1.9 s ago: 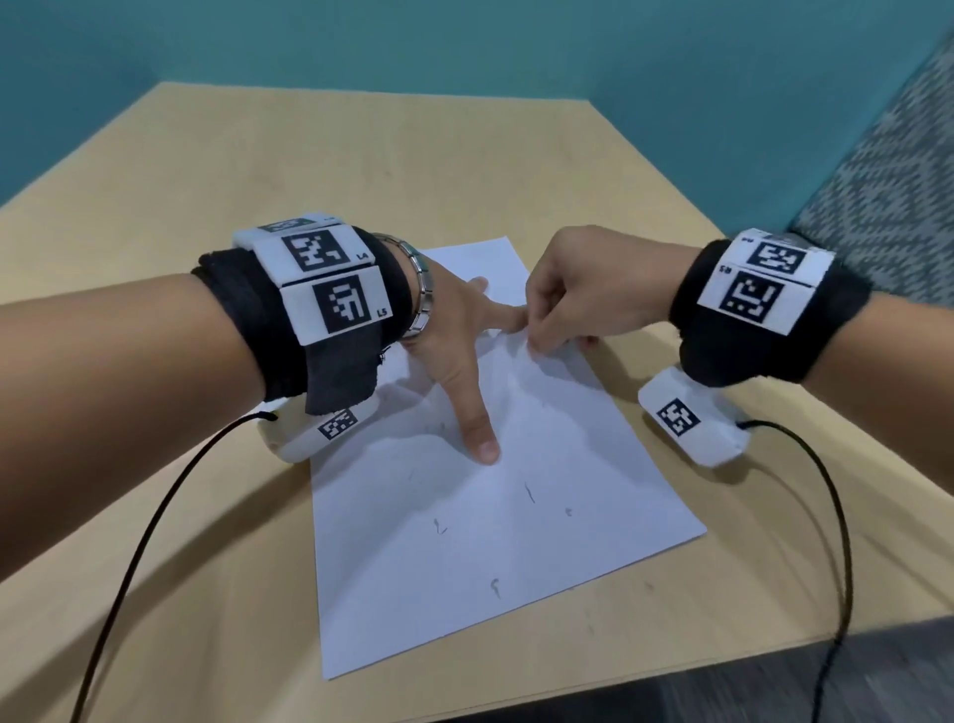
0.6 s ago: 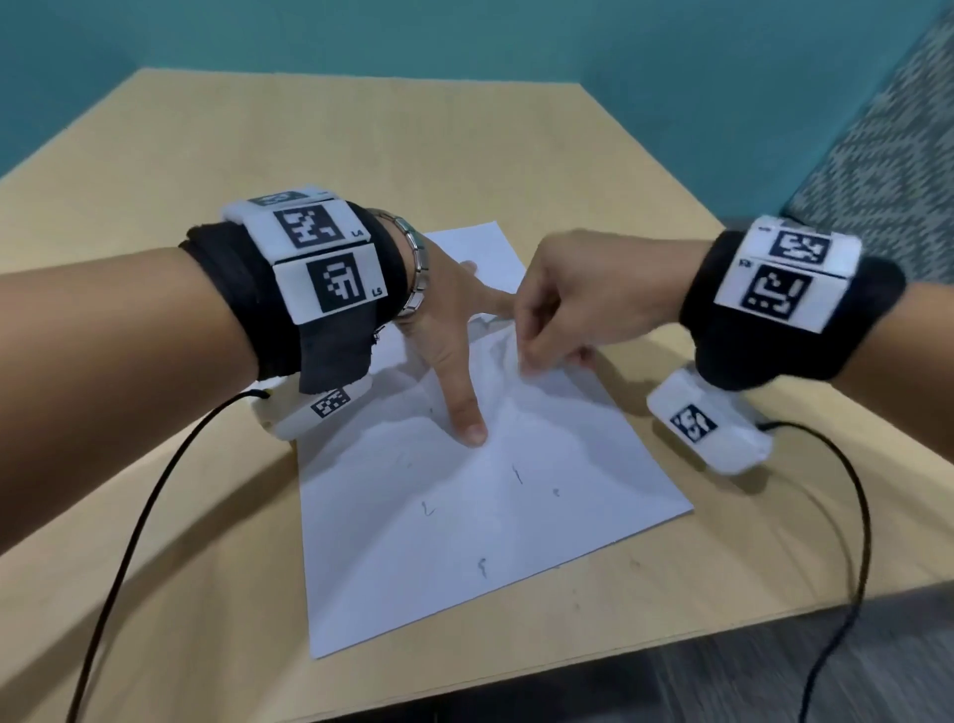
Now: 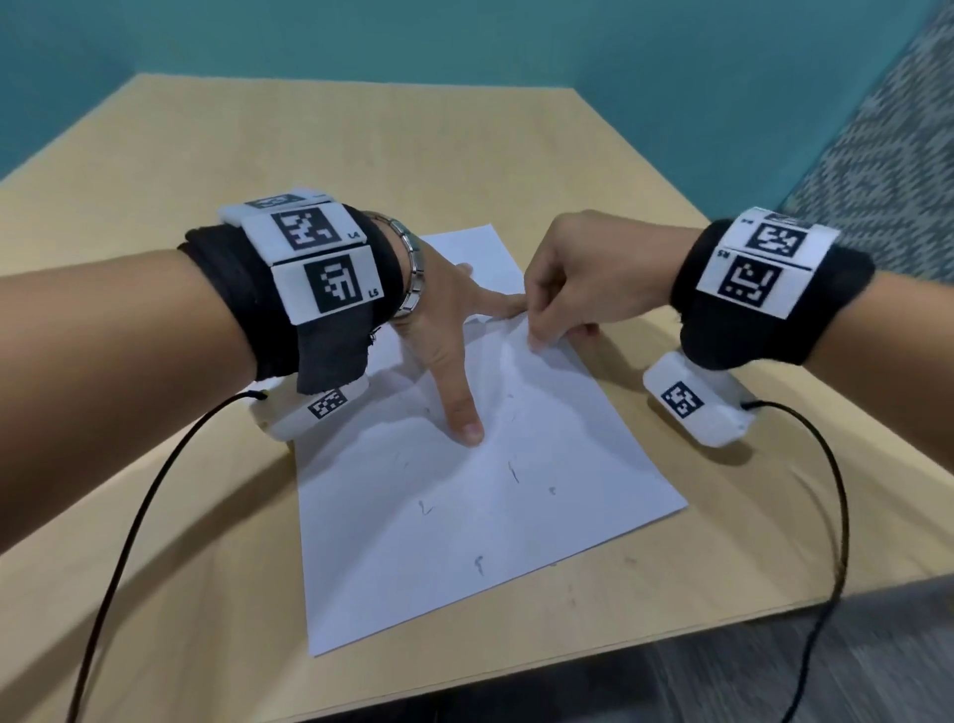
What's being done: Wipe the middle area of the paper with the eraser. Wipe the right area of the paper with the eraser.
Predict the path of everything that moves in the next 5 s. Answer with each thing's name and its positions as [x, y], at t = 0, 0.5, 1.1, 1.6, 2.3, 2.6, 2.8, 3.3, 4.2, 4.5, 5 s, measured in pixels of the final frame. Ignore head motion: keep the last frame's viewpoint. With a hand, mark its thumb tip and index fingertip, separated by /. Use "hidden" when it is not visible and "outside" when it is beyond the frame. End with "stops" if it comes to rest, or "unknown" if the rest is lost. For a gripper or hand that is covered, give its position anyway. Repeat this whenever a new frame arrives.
small white eraser: [532, 344] [509, 393] [465, 333] [444, 368] [425, 399] [422, 416] [438, 380] [456, 352] [461, 408] [466, 406] [478, 386]
left hand: [482, 448]/[539, 307] [483, 444]/[533, 318] [374, 439]/[407, 290] [411, 456]/[458, 313] [414, 464]/[457, 356] [415, 460]/[453, 361] [412, 462]/[459, 329] [420, 467]/[470, 327] [422, 459]/[473, 325] [424, 460]/[475, 320] [423, 457]/[476, 313]
right hand: [528, 346]/[543, 343] [508, 394]/[524, 388] [457, 337]/[470, 347] [442, 360]/[464, 359] [432, 382]/[451, 374] [429, 398]/[449, 391] [440, 373]/[457, 367] [456, 351]/[473, 348] [458, 406]/[475, 396] [462, 407]/[479, 399] [470, 391]/[487, 383]

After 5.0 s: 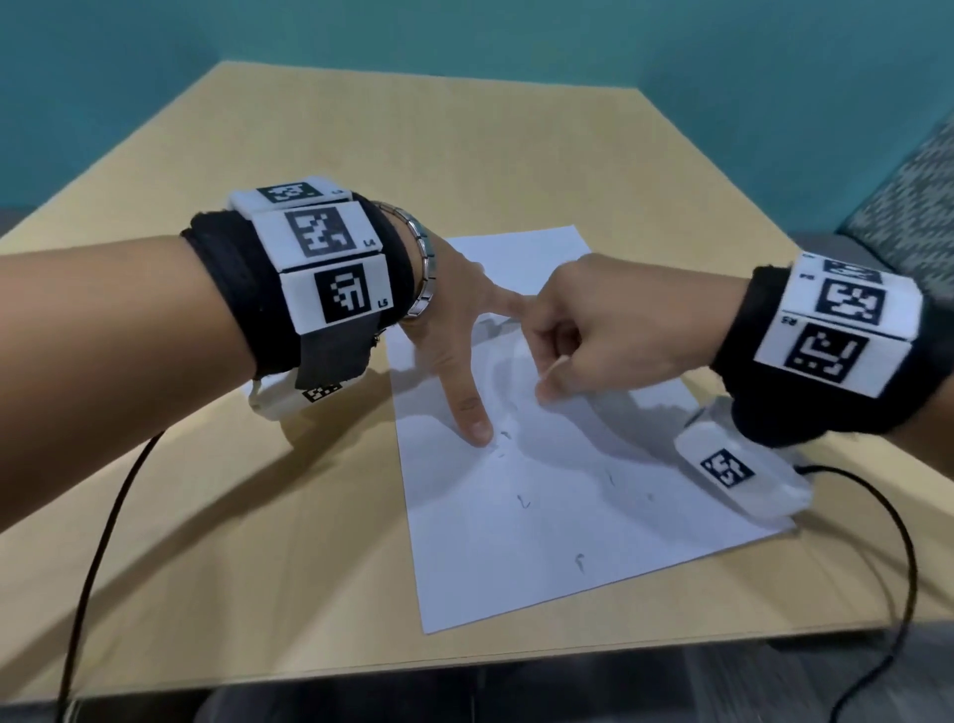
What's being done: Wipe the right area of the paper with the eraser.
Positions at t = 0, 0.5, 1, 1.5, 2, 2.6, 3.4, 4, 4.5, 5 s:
white sheet of paper: [534, 379] [558, 394] [566, 390] stops
small white eraser: [547, 376] [588, 358] [473, 334] [476, 323] [478, 325] [485, 342] [484, 348] [489, 404] [497, 390] [504, 379]
left hand: [495, 440]/[545, 305] [464, 450]/[517, 298] [459, 445]/[494, 309] [458, 444]/[492, 311] [458, 450]/[495, 318] [458, 441]/[492, 296] [467, 451]/[519, 357] [467, 443]/[511, 337] [471, 444]/[515, 329] [466, 446]/[519, 326]
right hand: [539, 380]/[557, 374] [590, 354]/[616, 356] [466, 338]/[487, 335] [469, 330]/[489, 326] [472, 334]/[496, 330] [480, 349]/[498, 346] [483, 349]/[500, 350] [485, 396]/[507, 392] [496, 381]/[519, 376] [506, 372]/[528, 367]

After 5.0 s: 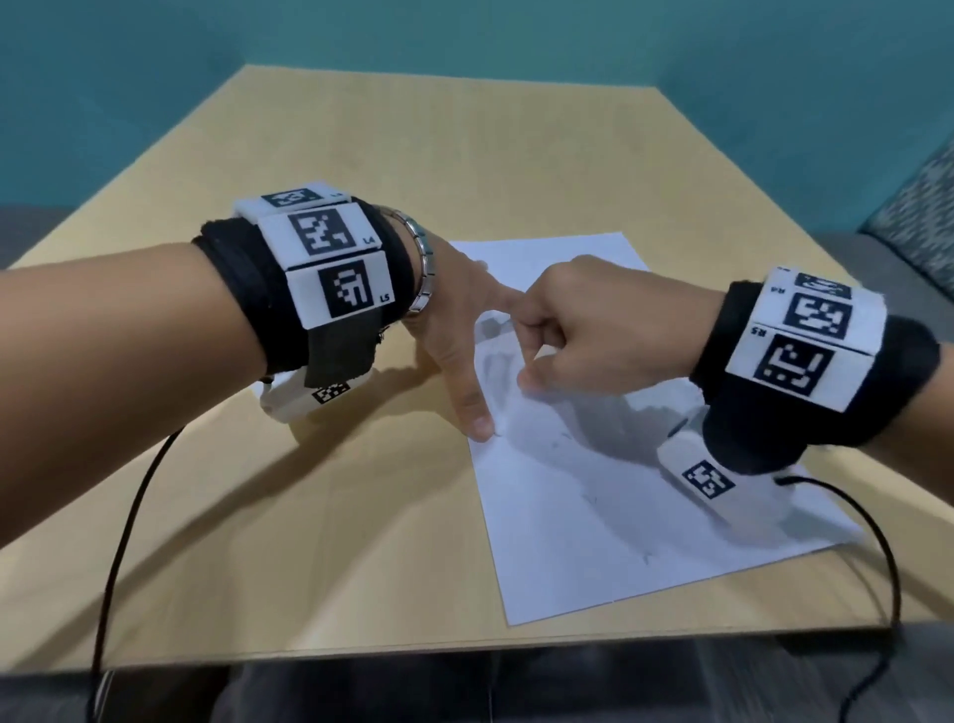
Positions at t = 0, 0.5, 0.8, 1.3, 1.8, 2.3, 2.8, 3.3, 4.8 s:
white sheet of paper: [589, 380] [608, 415] [614, 437] [620, 432] [617, 430] [610, 428] stops
small white eraser: [525, 376] [621, 416] [572, 325] [497, 342] [476, 353] [483, 335] [497, 312] [503, 308] [513, 365]
left hand: [488, 439]/[538, 324] [487, 395]/[522, 265] [488, 400]/[505, 275] [487, 407]/[508, 289] [486, 403]/[490, 313] [493, 406]/[501, 318] [494, 403]/[514, 295] [501, 410]/[523, 306] [498, 413]/[529, 308]
right hand: [526, 368]/[549, 364] [598, 437]/[610, 423] [560, 333]/[572, 326] [509, 331]/[523, 327] [486, 343]/[501, 341] [487, 333]/[501, 330] [498, 306]/[510, 309] [510, 307]/[521, 311] [515, 359]/[528, 356]

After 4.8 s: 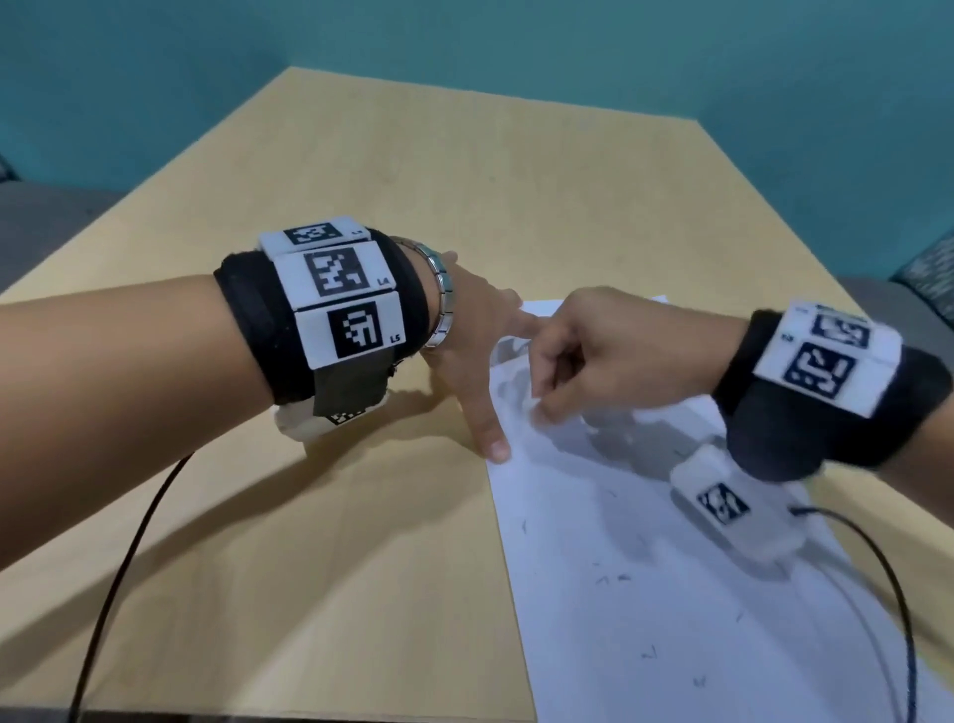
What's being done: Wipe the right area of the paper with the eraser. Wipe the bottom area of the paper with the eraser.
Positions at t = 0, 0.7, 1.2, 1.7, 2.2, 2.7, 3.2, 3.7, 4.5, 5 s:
white sheet of paper: [626, 489] [631, 493] [635, 490] [626, 504] [604, 492] stops
small white eraser: [535, 413] [546, 393] [561, 378] [610, 437] [618, 352] [577, 370] [559, 388] [548, 401] [561, 414] [570, 416]
left hand: [516, 464]/[555, 349] [518, 465]/[559, 349] [515, 461]/[565, 341] [505, 467]/[557, 332] [574, 436]/[605, 300] [568, 452]/[596, 327] [568, 458]/[595, 348] [567, 458]/[583, 370] [578, 460]/[601, 397] [582, 474]/[612, 388]
right hand: [537, 406]/[551, 406] [548, 390]/[561, 392] [574, 376]/[582, 382] [612, 435]/[628, 433] [603, 356]/[616, 360] [580, 366]/[600, 367] [569, 380]/[591, 387] [553, 397]/[577, 402] [567, 407]/[591, 411] [571, 409]/[595, 411]

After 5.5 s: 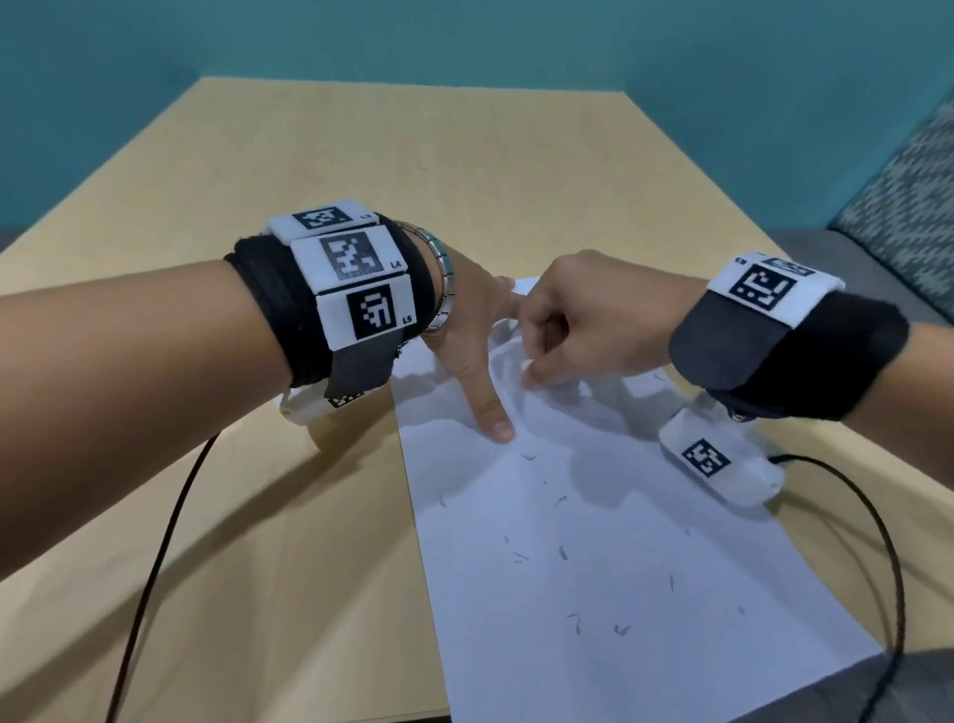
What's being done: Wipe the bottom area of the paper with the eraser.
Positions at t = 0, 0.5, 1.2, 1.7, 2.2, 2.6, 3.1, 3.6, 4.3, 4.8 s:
white sheet of paper: [556, 465] [556, 464] [556, 464] [555, 463] [498, 452] stops
small white eraser: [526, 379] [541, 356] [543, 373] [533, 396] [585, 327] [554, 344] [554, 334] [564, 340] [553, 390] [563, 370]
left hand: [520, 444]/[547, 330] [523, 447]/[556, 337] [523, 448]/[562, 331] [519, 447]/[553, 338] [497, 415]/[547, 275] [523, 428]/[567, 305] [527, 430]/[568, 313] [538, 432]/[573, 314] [539, 428]/[569, 322] [537, 431]/[574, 323]
right hand: [525, 376]/[545, 375] [538, 356]/[556, 358] [543, 369]/[565, 369] [537, 396]/[556, 394] [576, 330]/[589, 335] [553, 347]/[573, 349] [557, 334]/[572, 340] [561, 341]/[579, 344] [550, 384]/[574, 386] [561, 371]/[579, 371]

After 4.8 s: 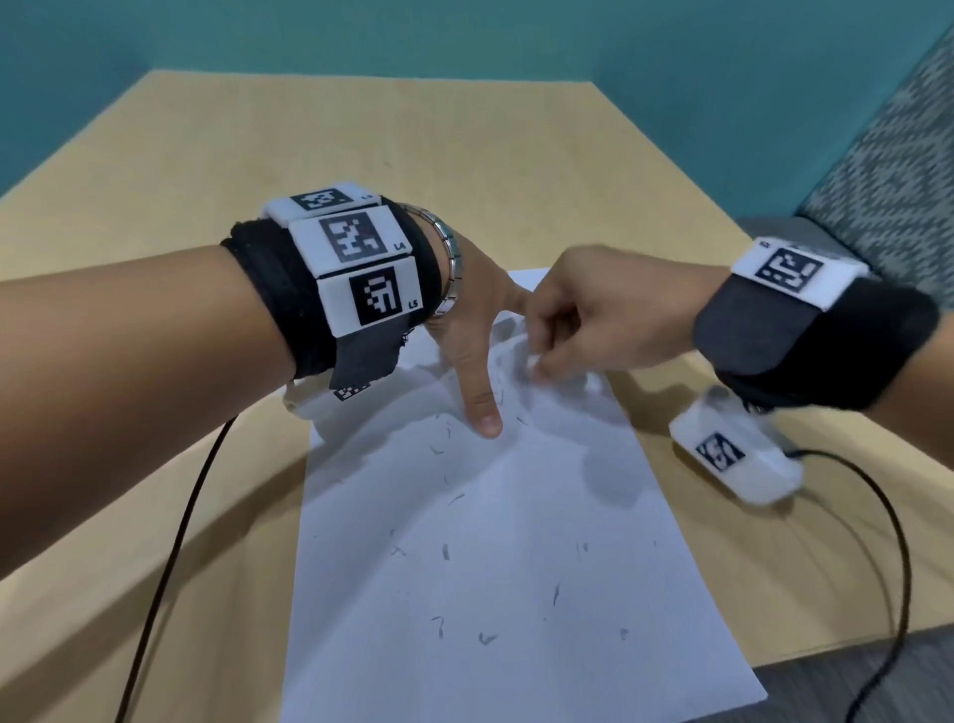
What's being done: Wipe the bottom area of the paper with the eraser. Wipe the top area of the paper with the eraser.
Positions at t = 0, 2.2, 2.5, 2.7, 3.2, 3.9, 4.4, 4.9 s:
white sheet of paper: [473, 461] hidden [475, 458] [465, 457] [378, 444] [340, 411] stops
small white eraser: [534, 368] [558, 378] [559, 384] [555, 329] [549, 299] [516, 385] [488, 411] [483, 437]
right hand: [532, 369]/[550, 368] [558, 377]/[577, 374] [557, 388]/[578, 384] [554, 332]/[577, 336] [540, 299]/[559, 307] [499, 390]/[520, 389] [479, 418]/[507, 412] [474, 446]/[498, 437]

